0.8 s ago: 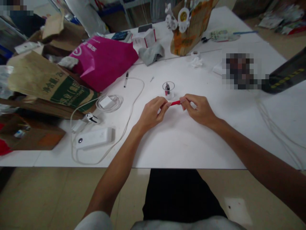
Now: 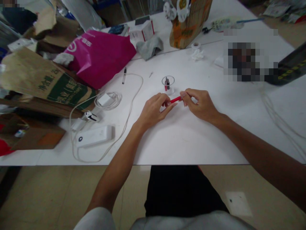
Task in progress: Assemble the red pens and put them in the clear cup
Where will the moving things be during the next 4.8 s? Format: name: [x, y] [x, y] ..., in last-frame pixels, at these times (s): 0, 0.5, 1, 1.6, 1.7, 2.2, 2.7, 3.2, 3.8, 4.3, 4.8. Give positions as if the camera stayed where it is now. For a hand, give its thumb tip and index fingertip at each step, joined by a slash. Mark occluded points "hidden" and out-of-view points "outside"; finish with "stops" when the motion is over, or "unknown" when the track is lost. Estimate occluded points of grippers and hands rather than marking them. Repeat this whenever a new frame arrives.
pen with red grip: [175, 100] [173, 98] [171, 97] [171, 97] [171, 97] [175, 97] [173, 98] [171, 99] [150, 79] [149, 83] [156, 97]
small metal pen tip: hidden hidden [178, 95] [177, 95] [177, 95] [180, 93] [179, 94] [180, 93] [197, 77] [196, 92] [196, 95]
left hand: [177, 106]/[169, 106] [172, 103]/[170, 104] [172, 102]/[171, 98] [171, 101]/[171, 99] [172, 102]/[172, 98] [174, 99]/[175, 100] [171, 94]/[171, 104] [172, 98]/[175, 105] [152, 82]/[155, 84] [155, 89]/[150, 79] [160, 105]/[159, 95]
right hand: [180, 94]/[186, 105] [178, 99]/[175, 98] [177, 99]/[174, 97] [177, 99]/[176, 97] [177, 98]/[176, 96] [180, 97]/[179, 93] [181, 97]/[180, 93] [181, 95]/[180, 94] [198, 78]/[198, 75] [197, 93]/[197, 94] [197, 97]/[197, 97]

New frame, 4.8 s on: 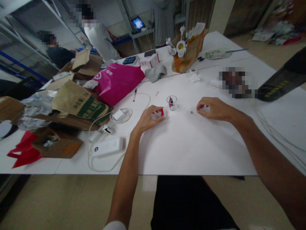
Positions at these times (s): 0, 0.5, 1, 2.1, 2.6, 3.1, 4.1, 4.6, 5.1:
left hand: [166, 118]/[165, 110] [168, 123]/[167, 114] [168, 124]/[168, 115] [167, 123]/[165, 116] [167, 123]/[165, 116] [167, 123]/[164, 116] [164, 127]/[160, 115] [166, 125]/[162, 114] [165, 123]/[162, 115]
right hand: [199, 111]/[199, 111] [196, 113]/[196, 113] [194, 114]/[193, 113] [193, 114]/[193, 114] [193, 114]/[192, 114] [193, 114]/[192, 113] [193, 109]/[194, 107] stops

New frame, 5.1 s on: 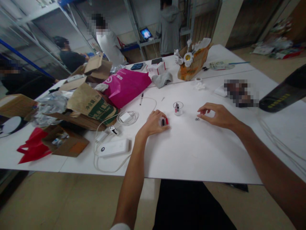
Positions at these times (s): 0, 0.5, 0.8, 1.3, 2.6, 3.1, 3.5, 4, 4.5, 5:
pen with red grip: hidden hidden hidden hidden [177, 106] [177, 107] [176, 107] [177, 104] [179, 90] [168, 108]
left hand: [170, 128]/[167, 120] [168, 128]/[166, 121] [168, 128]/[166, 121] [168, 128]/[166, 121] [160, 117]/[163, 117] [164, 114]/[164, 115] [164, 113]/[164, 114] [163, 113]/[164, 114] [165, 112]/[166, 110] [169, 114]/[169, 112]
right hand: [198, 116]/[199, 114] [198, 116]/[199, 114] [198, 116]/[199, 114] [198, 116]/[199, 114] [179, 102]/[177, 103] [177, 104]/[176, 105] [177, 105]/[175, 107] [178, 101]/[177, 103] [184, 87]/[182, 87] [171, 104]/[170, 106]

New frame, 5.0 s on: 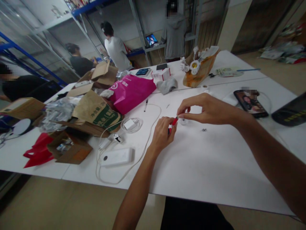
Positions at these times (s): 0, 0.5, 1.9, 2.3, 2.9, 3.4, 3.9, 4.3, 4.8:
pen with red grip: [175, 121] [186, 124] [189, 126] [189, 126] [188, 126] [190, 128] [188, 130] stops
left hand: [175, 125]/[176, 123] [181, 129]/[183, 126] [184, 129]/[185, 128] [183, 129]/[183, 128] [183, 129]/[181, 132] [184, 130]/[183, 132] [191, 135]/[189, 129] [189, 133]/[189, 130] [188, 133]/[188, 132]
right hand: [180, 118]/[178, 119] [192, 125]/[194, 125] [196, 126]/[198, 127] [196, 127]/[197, 128] [194, 130]/[194, 125] [194, 130]/[195, 126] [192, 132]/[191, 129] stops

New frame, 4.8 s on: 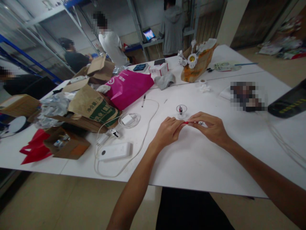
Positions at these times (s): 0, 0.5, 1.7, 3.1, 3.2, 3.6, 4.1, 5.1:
pen with red grip: [185, 123] [173, 114] [165, 108] [171, 118] [172, 120] [172, 124] stops
small metal pen tip: [189, 122] [191, 115] [197, 112] [210, 112] [210, 114] [206, 121] stops
left hand: [184, 126]/[185, 125] [175, 117]/[175, 115] [169, 111]/[165, 103] [175, 123]/[172, 116] [176, 126]/[173, 118] [176, 131]/[173, 122] [175, 131]/[173, 123] [173, 132]/[172, 123]
right hand: [189, 124]/[188, 123] [194, 118]/[194, 115] [197, 114]/[198, 112] [211, 114]/[211, 113] [210, 116]/[210, 115] [206, 123]/[207, 123] stops

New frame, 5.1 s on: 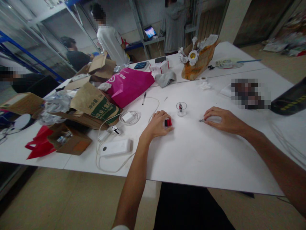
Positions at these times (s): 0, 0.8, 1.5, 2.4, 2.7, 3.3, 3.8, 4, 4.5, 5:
left hand: [173, 129]/[171, 120] [172, 129]/[172, 121] [170, 112]/[169, 112] [149, 111]/[146, 110] [147, 109]/[146, 109] [151, 108]/[147, 107] [150, 108]/[149, 108] stops
right hand: [205, 121]/[205, 122] [204, 121]/[204, 122] [213, 106]/[217, 104] [218, 105]/[222, 106] [218, 105]/[222, 105] [197, 95]/[202, 94] [179, 100]/[180, 99] [179, 102]/[181, 101] [179, 103]/[181, 103] [180, 103]/[182, 104]

